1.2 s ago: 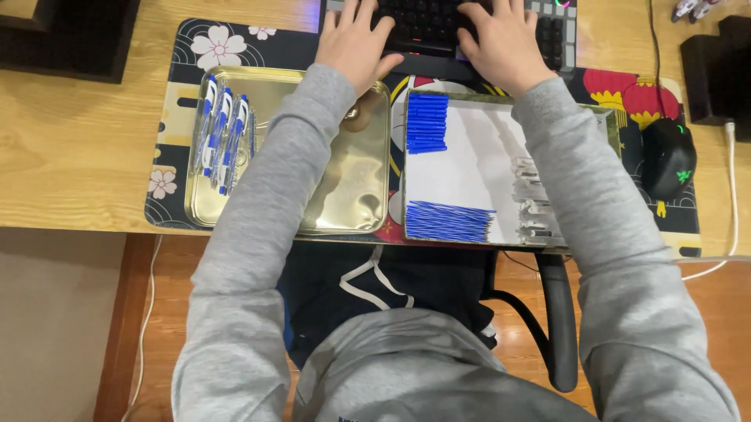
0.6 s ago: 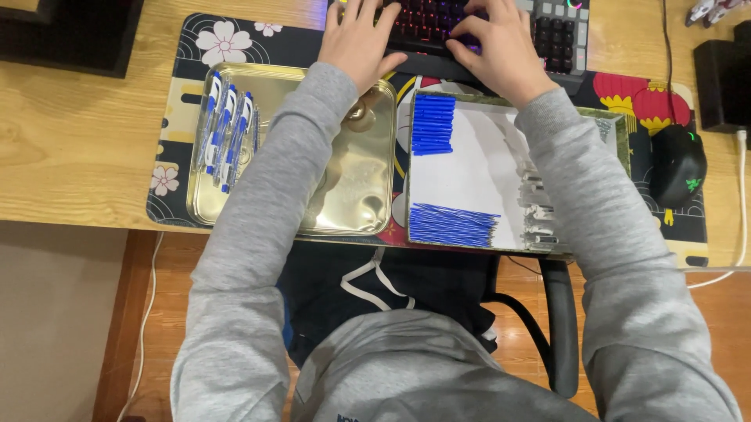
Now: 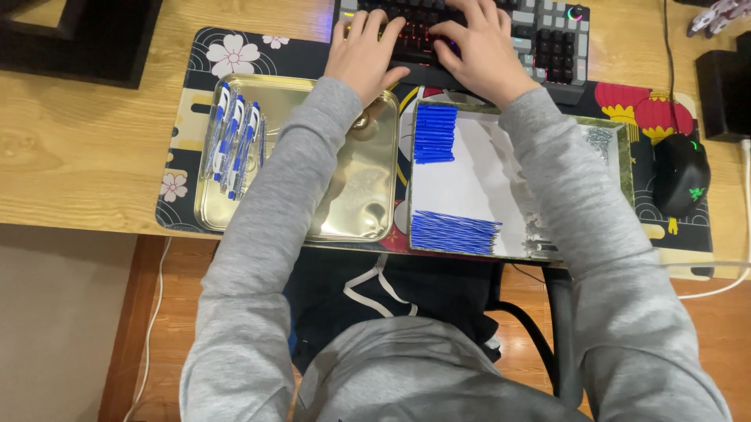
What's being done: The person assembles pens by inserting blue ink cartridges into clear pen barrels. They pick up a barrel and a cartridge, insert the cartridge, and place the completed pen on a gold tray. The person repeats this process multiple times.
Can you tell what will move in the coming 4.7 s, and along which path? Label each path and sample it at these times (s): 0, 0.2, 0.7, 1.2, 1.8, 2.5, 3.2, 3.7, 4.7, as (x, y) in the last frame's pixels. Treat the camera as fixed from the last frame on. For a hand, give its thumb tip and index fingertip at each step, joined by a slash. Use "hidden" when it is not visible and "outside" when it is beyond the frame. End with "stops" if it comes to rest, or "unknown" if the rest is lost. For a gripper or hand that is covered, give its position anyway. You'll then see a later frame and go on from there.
left hand: (404, 69)/(399, 18) (404, 67)/(399, 18) (418, 61)/(404, 13) (416, 60)/(404, 11) (393, 87)/(386, 47) (469, 235)/(466, 207) (469, 257)/(455, 235) (558, 345)/(559, 325) outside
right hand: (435, 44)/(434, 28) (424, 53)/(418, 36) (415, 43)/(423, 16) (502, 60)/(517, 43) (613, 91)/(626, 73) (667, 161)/(698, 139) (668, 161)/(693, 139) stops

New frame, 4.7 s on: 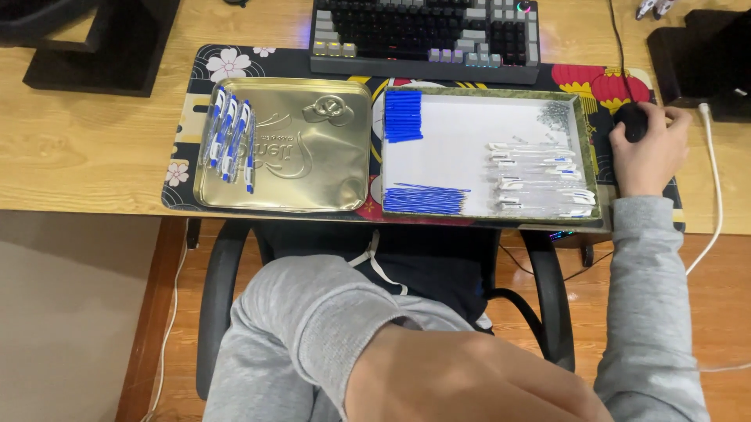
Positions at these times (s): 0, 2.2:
black computer mouse: (636, 130) (607, 119)
right hand: (622, 126)/(639, 107) (594, 118)/(606, 96)

